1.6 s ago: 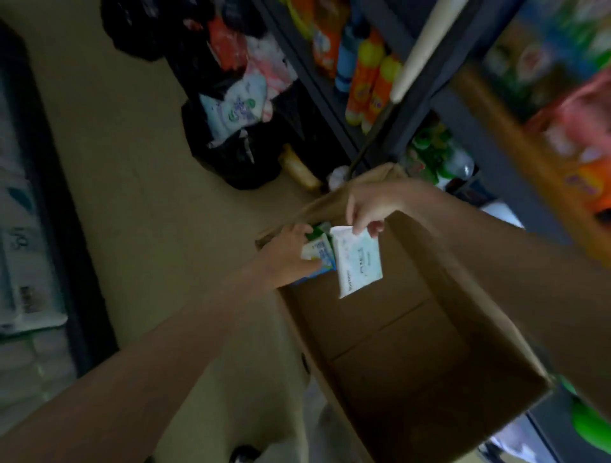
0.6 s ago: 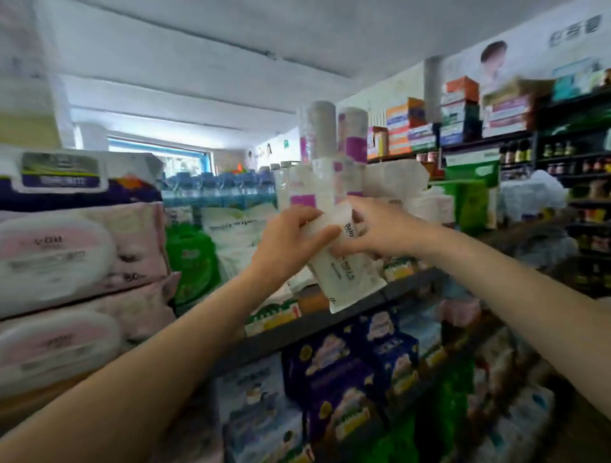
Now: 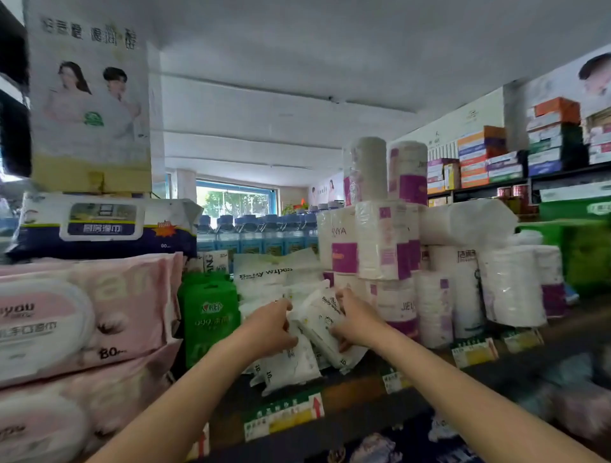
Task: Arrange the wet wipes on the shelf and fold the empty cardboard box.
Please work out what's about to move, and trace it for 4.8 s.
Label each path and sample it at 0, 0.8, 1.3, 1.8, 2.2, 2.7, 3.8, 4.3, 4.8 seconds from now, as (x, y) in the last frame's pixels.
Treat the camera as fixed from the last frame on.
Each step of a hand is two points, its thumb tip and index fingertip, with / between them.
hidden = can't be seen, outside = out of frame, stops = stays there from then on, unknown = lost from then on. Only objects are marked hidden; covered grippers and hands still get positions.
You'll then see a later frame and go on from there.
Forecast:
small white wet wipes pack: (329, 327) (353, 336) stops
blue and white wipes pack with a heart: hidden hidden hidden hidden hidden hidden outside (381, 293) (324, 303)
green wet wipes pack: hidden hidden hidden hidden hidden hidden (445, 433) (264, 248) (246, 260)
left hand: (299, 338)/(293, 308) (498, 392)/(485, 366) unknown
right hand: (330, 327)/(333, 294) outside unknown

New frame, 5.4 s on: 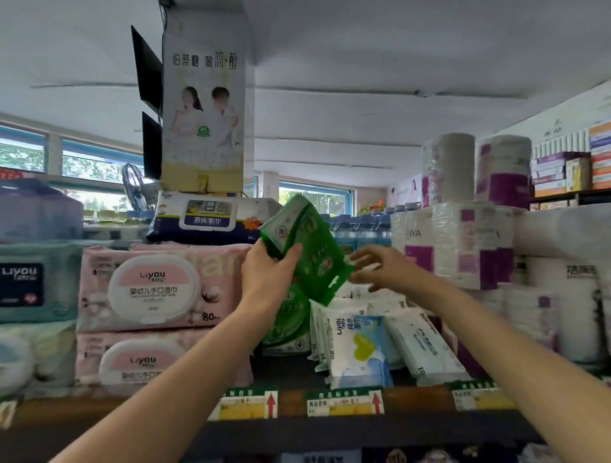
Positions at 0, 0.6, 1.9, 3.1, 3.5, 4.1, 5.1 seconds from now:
blue and white wipes pack with a heart: (357, 349) (357, 349) (357, 349) (357, 349) (357, 349) (358, 346) (335, 329)
green wet wipes pack: (307, 249) (356, 255) (286, 287) (286, 283) (289, 285) (283, 297) (283, 297)
left hand: (296, 242)/(288, 234) (309, 252)/(284, 219) (294, 318)/(303, 274) (279, 293)/(274, 270) (285, 294)/(278, 274) (352, 365)/(341, 355) (333, 349)/(312, 298)
right hand: (345, 280)/(344, 263) (363, 239)/(365, 222) (301, 297)/(298, 278) (300, 296)/(298, 270) (295, 302)/(297, 263) (365, 375)/(344, 306) (347, 341)/(325, 287)

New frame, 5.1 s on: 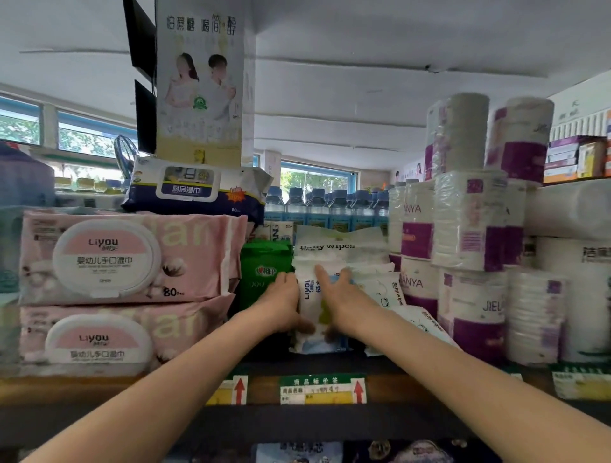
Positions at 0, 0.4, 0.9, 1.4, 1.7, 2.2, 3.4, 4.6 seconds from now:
small white wet wipes pack: (425, 327) (425, 327) (425, 327) (425, 327) (425, 327) (422, 340) (387, 308) (380, 310)
left hand: (317, 331)/(299, 277) (316, 352)/(296, 286) (304, 346)/(303, 299) (318, 297)/(297, 259) (312, 301)/(301, 259) (313, 286)/(348, 254) (346, 311)/(350, 279) (300, 337)/(346, 273)
right hand: (333, 323)/(313, 265) (328, 341)/(316, 258) (331, 334)/(311, 257) (333, 298)/(328, 252) (327, 298)/(318, 257) (383, 318)/(397, 287) (362, 303)/(386, 253) (373, 341)/(359, 260)

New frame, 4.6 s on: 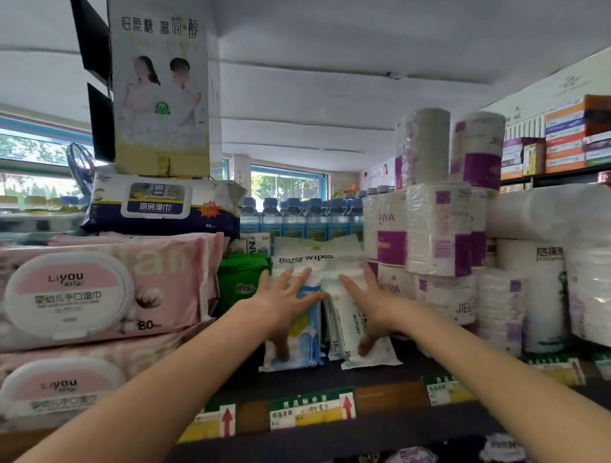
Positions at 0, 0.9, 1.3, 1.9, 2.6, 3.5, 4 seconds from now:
small white wet wipes pack: (363, 323) (355, 321) (354, 315) (355, 311) (356, 312) (355, 321) (355, 321)
blue and white wipes pack with a heart: (296, 327) (306, 323) (311, 324) (304, 325) stops
left hand: (285, 353)/(327, 284) (294, 342)/(323, 267) (303, 341)/(320, 274) (336, 275)/(339, 255) (324, 272)/(335, 272) (291, 296)/(290, 274) (295, 316)/(289, 276)
right hand: (357, 351)/(338, 270) (357, 345)/(326, 262) (351, 340)/(328, 263) (347, 329)/(341, 272) (347, 327)/(349, 274) (321, 290)/(318, 281) (314, 298)/(313, 279)

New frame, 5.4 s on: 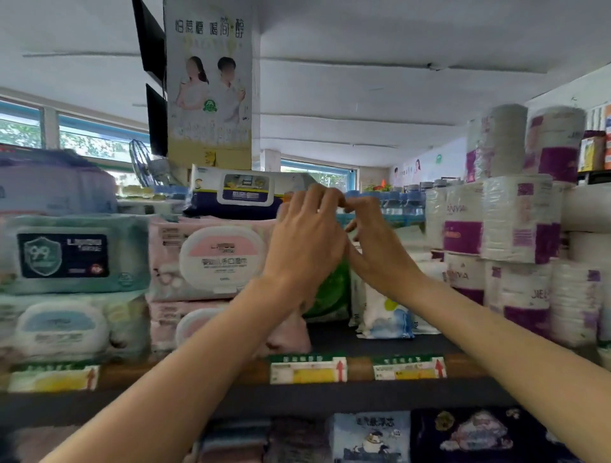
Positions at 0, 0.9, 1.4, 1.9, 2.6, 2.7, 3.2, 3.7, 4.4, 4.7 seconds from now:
navy and white kitchen wipes pack: (250, 194) (250, 194) (248, 195) (258, 198) (260, 202) (260, 201) (235, 172) (221, 199) (211, 194) (208, 191)
left hand: (338, 223)/(340, 198) (179, 292)/(196, 210) (177, 194)/(190, 162) (204, 218)/(216, 221) (206, 213)/(239, 161) (206, 214)/(240, 160) (186, 189)/(202, 127) (157, 210)/(201, 157) (129, 188)/(150, 162) (66, 226)/(88, 207)
right hand: (327, 230)/(331, 204) (237, 296)/(269, 216) (226, 204)/(246, 167) (282, 220)/(281, 218) (271, 219)/(258, 164) (270, 219)/(257, 164) (242, 188)/(232, 131) (248, 204)/(226, 164) (232, 181)/(221, 157) (119, 217)/(122, 185)

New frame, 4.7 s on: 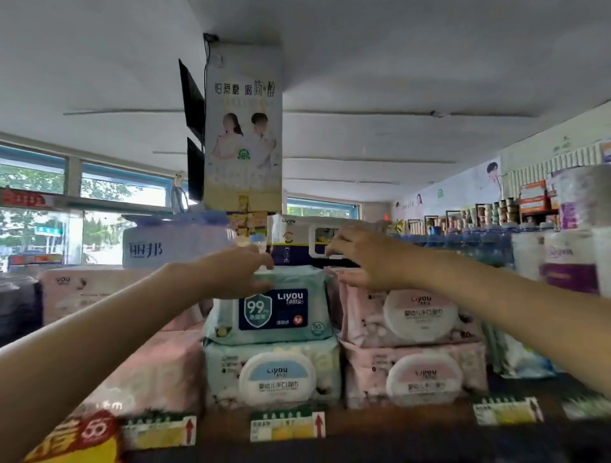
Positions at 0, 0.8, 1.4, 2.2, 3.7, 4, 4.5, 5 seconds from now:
green wet wipes pack: hidden hidden hidden hidden (509, 327) (474, 313) (456, 314) (471, 318)
left hand: (275, 283)/(274, 264) (244, 343)/(255, 262) (228, 330)/(227, 263) (227, 323)/(214, 318) (510, 344)/(505, 317) (493, 345)/(477, 329) (469, 339)/(451, 327) (497, 310)/(486, 286)
right hand: (332, 275)/(319, 246) (294, 333)/(277, 261) (300, 315)/(289, 260) (283, 347)/(295, 277) (534, 319)/(521, 292) (514, 334)/(493, 293) (465, 298)/(446, 282) (486, 282)/(474, 277)

